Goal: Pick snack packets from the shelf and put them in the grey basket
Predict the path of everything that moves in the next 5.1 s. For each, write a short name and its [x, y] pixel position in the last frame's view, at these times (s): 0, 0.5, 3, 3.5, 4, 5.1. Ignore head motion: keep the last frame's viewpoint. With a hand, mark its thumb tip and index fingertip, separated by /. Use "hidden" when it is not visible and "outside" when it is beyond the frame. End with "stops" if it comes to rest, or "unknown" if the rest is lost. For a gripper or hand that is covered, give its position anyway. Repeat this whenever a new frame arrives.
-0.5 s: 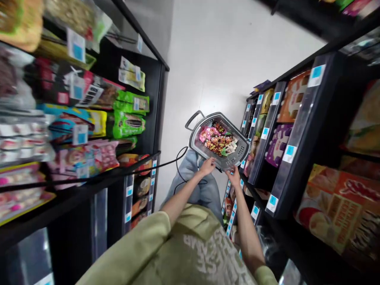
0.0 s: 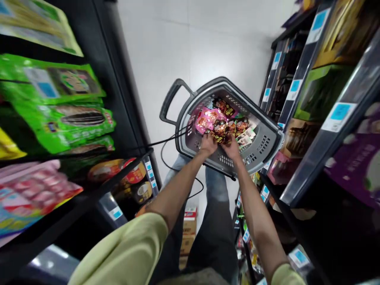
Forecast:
right hand: [222, 145]/[229, 135] [219, 133]/[225, 124] unknown

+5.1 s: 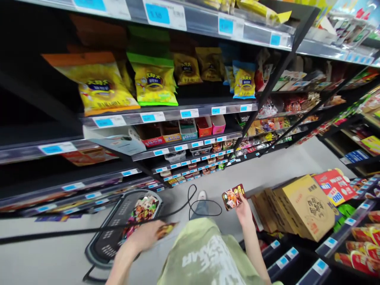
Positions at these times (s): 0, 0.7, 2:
dark red snack packet: hidden [204, 172] [214, 156]
dark red snack packet: [233, 197] [233, 170] [219, 151]
right hand: [239, 194]/[238, 193] [235, 167]/[234, 167] [219, 153]/[217, 152]

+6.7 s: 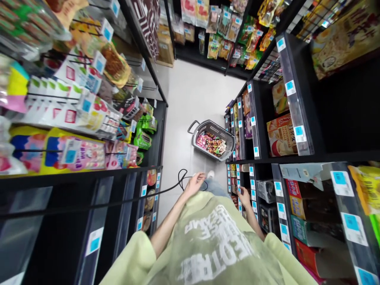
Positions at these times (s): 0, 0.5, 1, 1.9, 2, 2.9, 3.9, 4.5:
dark red snack packet: hidden hidden hidden [212, 149] [212, 147] [202, 145] stops
left hand: [205, 178]/[206, 175] [210, 159]/[212, 157] [220, 145]/[222, 143] [207, 149]/[207, 150] [207, 148]/[207, 150] [201, 142]/[205, 147] [203, 142]/[206, 148] [204, 143]/[206, 147]
right hand: [239, 191]/[239, 188] [235, 174]/[234, 173] unknown

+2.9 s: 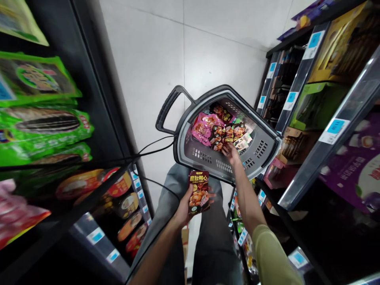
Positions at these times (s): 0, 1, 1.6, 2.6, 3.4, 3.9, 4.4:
dark red snack packet: [199, 191] [205, 175] [202, 184] outside hidden hidden outside
dark red snack packet: [221, 145] [209, 193] [206, 185] outside hidden hidden hidden
dark red snack packet: [239, 131] [239, 131] [240, 131] hidden hidden hidden outside
left hand: [198, 184]/[209, 188] [202, 183]/[212, 184] [205, 189]/[211, 185] unknown
right hand: [228, 145]/[229, 142] [221, 183]/[223, 184] [233, 136]/[244, 132] outside unknown

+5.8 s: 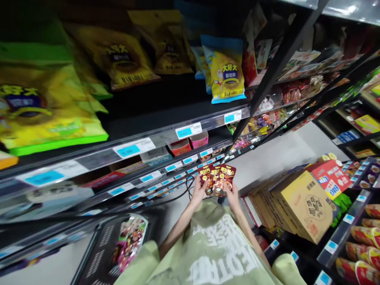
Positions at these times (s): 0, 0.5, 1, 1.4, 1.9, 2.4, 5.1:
dark red snack packet: [205, 179] [211, 171] [212, 173] [213, 175] [223, 175] [231, 177] [223, 157]
dark red snack packet: [216, 179] [215, 172] [215, 173] [216, 175] [223, 175] [231, 177] [224, 157]
dark red snack packet: [226, 178] [226, 170] [243, 162] [220, 175] [224, 175] [232, 176] [225, 156]
left hand: [208, 178]/[204, 172] [212, 169]/[210, 167] unknown
right hand: [224, 182]/[224, 179] [232, 170]/[229, 171] [248, 164]/[245, 165] [224, 174]/[224, 174] [230, 178]/[227, 175] [228, 179]/[227, 175] [224, 160]/[226, 154]

